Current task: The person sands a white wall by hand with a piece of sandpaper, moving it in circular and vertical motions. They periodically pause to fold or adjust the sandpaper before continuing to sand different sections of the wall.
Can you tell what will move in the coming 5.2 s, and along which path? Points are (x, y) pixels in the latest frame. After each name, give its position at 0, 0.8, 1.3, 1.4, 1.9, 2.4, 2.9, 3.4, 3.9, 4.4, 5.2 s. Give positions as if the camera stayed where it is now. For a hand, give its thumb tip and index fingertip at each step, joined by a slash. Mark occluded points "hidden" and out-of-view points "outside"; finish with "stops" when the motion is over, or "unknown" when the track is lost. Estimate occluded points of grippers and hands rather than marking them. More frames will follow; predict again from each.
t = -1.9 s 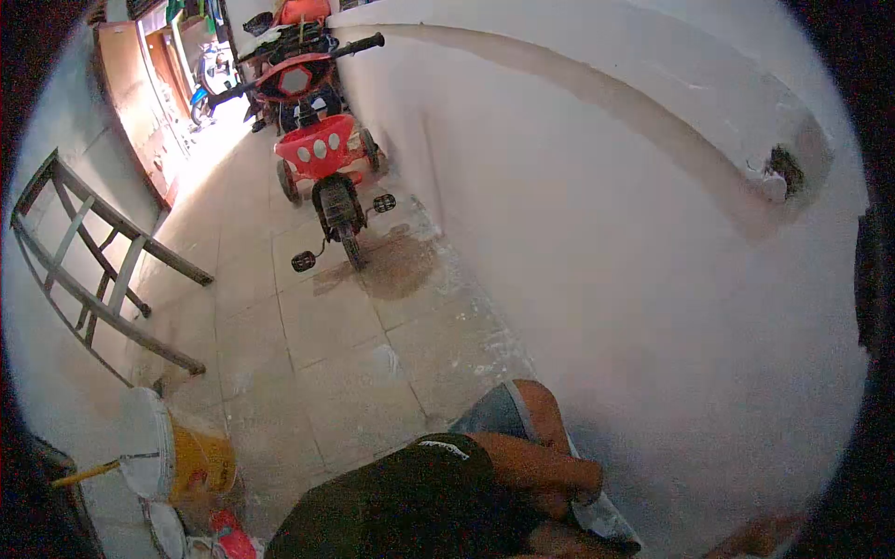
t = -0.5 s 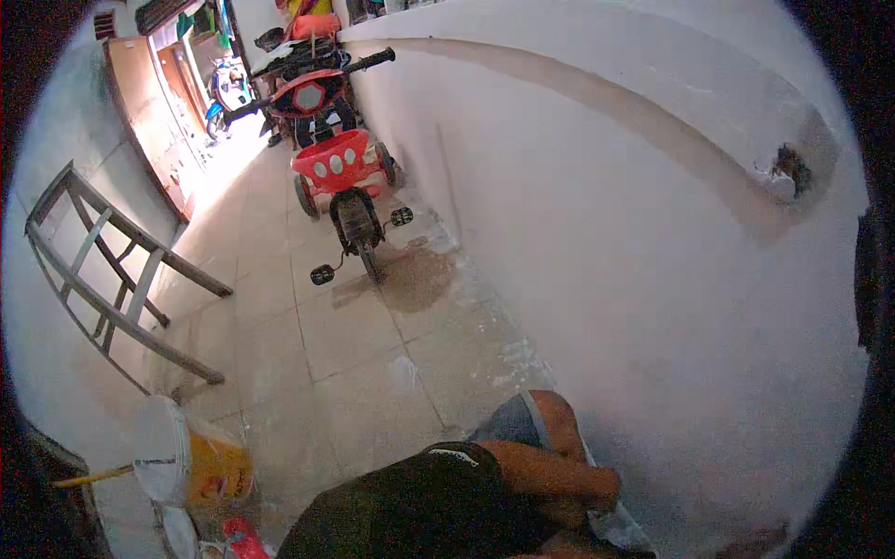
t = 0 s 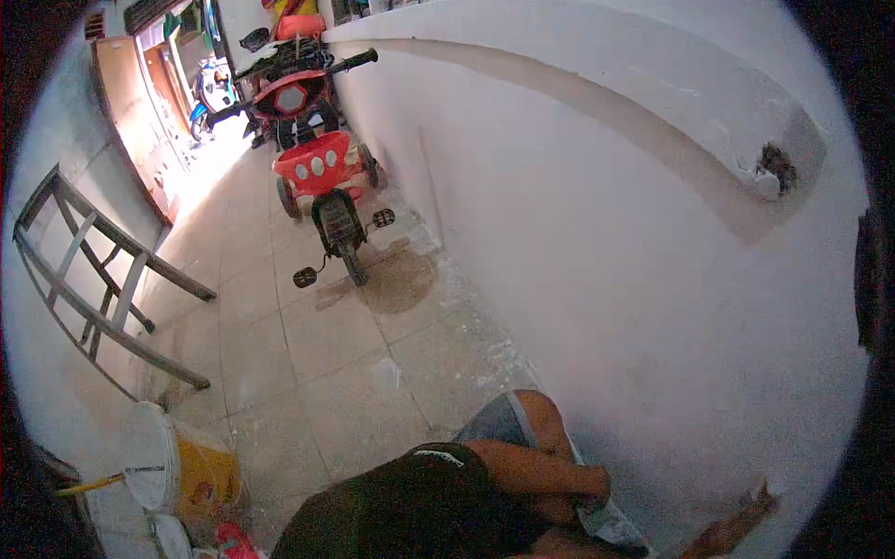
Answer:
pale piece of sandpaper: (764, 492) (794, 500) hidden (810, 474) (801, 472) (805, 486) hidden hidden hidden hidden hidden
left hand: (597, 500)/(602, 496) (598, 502)/(604, 496) (596, 503)/(603, 498) (593, 505)/(600, 499) (578, 511)/(584, 507) (579, 519)/(584, 520) (583, 521)/(589, 523) (588, 527)/(594, 528) (590, 532)/(597, 534) stops

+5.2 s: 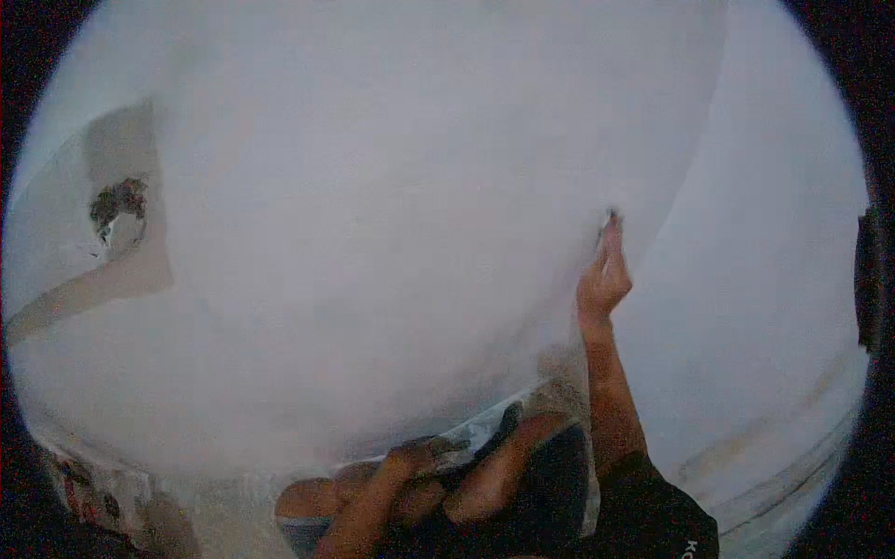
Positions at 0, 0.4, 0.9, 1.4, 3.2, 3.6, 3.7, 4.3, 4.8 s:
pale piece of sandpaper: (606, 226) (526, 272) (584, 235) (584, 218) (451, 272) (418, 263) (402, 282) (582, 204) (555, 215)
right hand: (599, 233)/(604, 211) (544, 277)/(541, 255) (579, 253)/(578, 227) (573, 242)/(582, 218) (479, 290)/(464, 267) (481, 294)/(462, 260) (454, 292)/(441, 262) (578, 223)/(588, 203) (535, 236)/(536, 212)

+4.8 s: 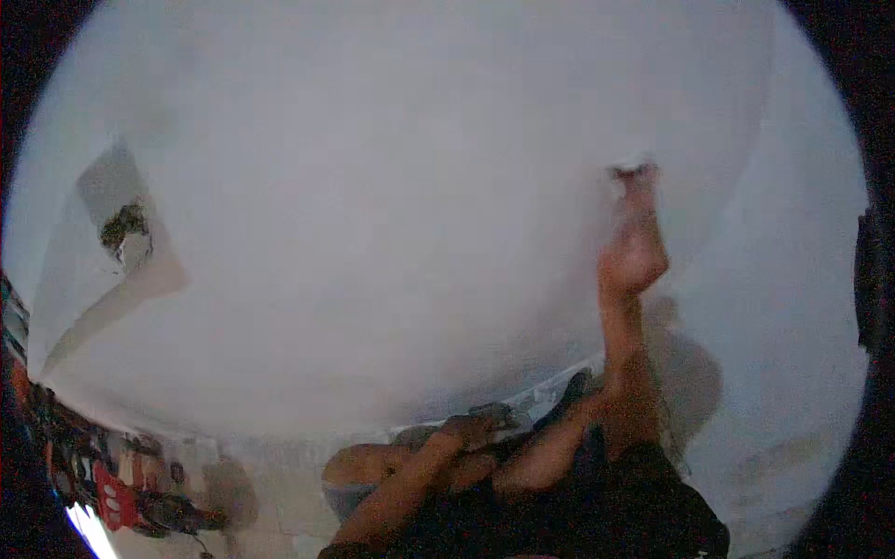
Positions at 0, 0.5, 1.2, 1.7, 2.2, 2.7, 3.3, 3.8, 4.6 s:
pale piece of sandpaper: (628, 176) (666, 178) (392, 392) (174, 396) (146, 312) (217, 285) (315, 282) (172, 325) (301, 283)
left hand: (500, 427)/(514, 412) (508, 424)/(522, 407) (371, 388)/(370, 370) (184, 395)/(165, 391) (167, 321)/(148, 305) (227, 301)/(196, 280) (284, 309)/(272, 285) (193, 340)/(179, 329) (293, 309)/(289, 282)
right hand: (604, 204)/(603, 172) (647, 204)/(655, 170) (402, 388)/(389, 375) (441, 418)/(426, 400) (467, 447)/(459, 429) (465, 449)/(464, 436) stops

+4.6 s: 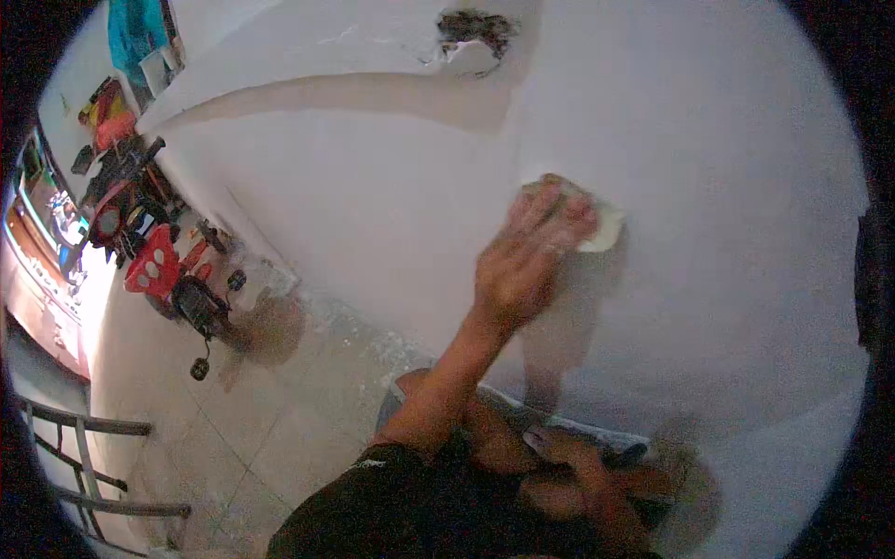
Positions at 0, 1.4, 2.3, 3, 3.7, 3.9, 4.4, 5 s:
pale piece of sandpaper: (585, 219) (378, 149) (404, 161) (560, 208) (535, 200) (364, 154) (366, 158) (381, 152)
left hand: (557, 234)/(575, 210) (397, 172)/(382, 146) (416, 195)/(402, 166) (534, 234)/(553, 204) (518, 224)/(520, 195) (382, 181)/(368, 153) (383, 184)/(372, 158) (409, 183)/(395, 157)

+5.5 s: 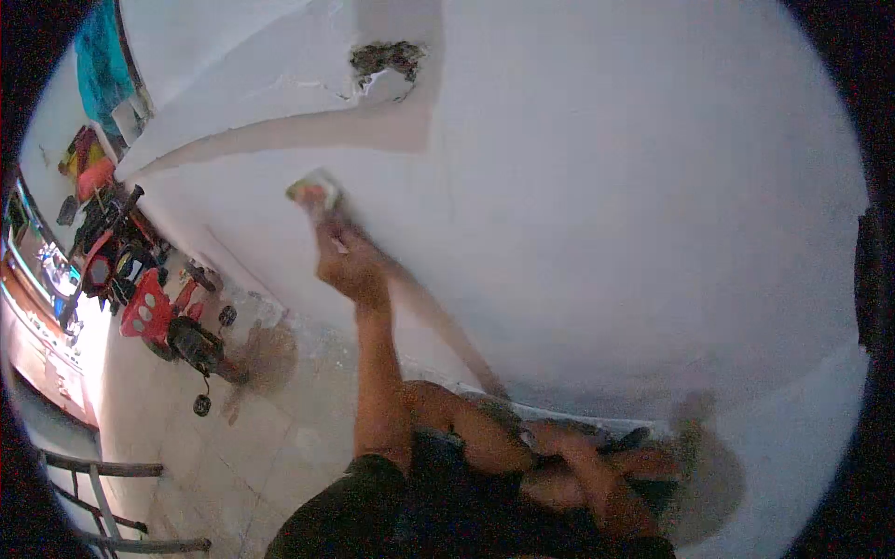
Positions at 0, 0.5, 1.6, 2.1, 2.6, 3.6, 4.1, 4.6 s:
pale piece of sandpaper: (315, 191) (324, 193) (324, 165) (340, 169) (346, 173) (307, 196) (302, 195) (311, 188)
left hand: (340, 211)/(326, 198) (347, 217)/(330, 199) (352, 191)/(345, 181) (367, 204)/(348, 176) (375, 202)/(355, 181) (327, 217)/(306, 198) (326, 212)/(306, 193) (330, 205)/(318, 192)
right hand: (523, 433)/(521, 422) (524, 432)/(522, 423) (524, 433)/(526, 422) (514, 429)/(518, 421) (505, 420)/(508, 415) (510, 427)/(517, 420) stops

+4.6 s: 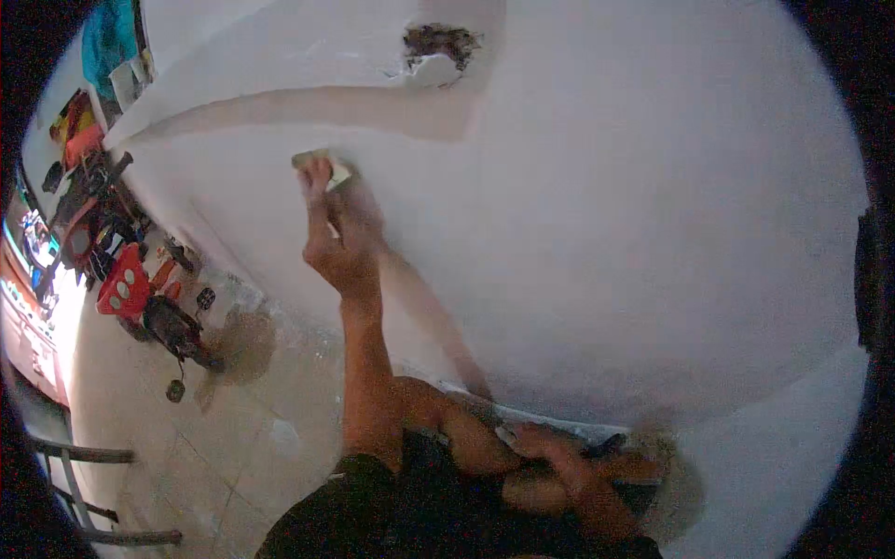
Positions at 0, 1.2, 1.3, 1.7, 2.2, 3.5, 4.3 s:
pale piece of sandpaper: (323, 168) (464, 203) (530, 232) (513, 218) (486, 212) (589, 390) (764, 251)
left hand: (342, 188)/(330, 174) (465, 237)/(457, 207) (516, 249)/(516, 215) (502, 247)/(506, 211) (485, 244)/(478, 211) (582, 372)/(582, 373) (568, 417)/(563, 399)
right hand: (499, 426)/(502, 417) (500, 428)/(506, 427) (497, 428)/(502, 425) (502, 432)/(507, 430) (498, 433)/(499, 428) (598, 391)/(590, 386) (760, 264)/(774, 235)

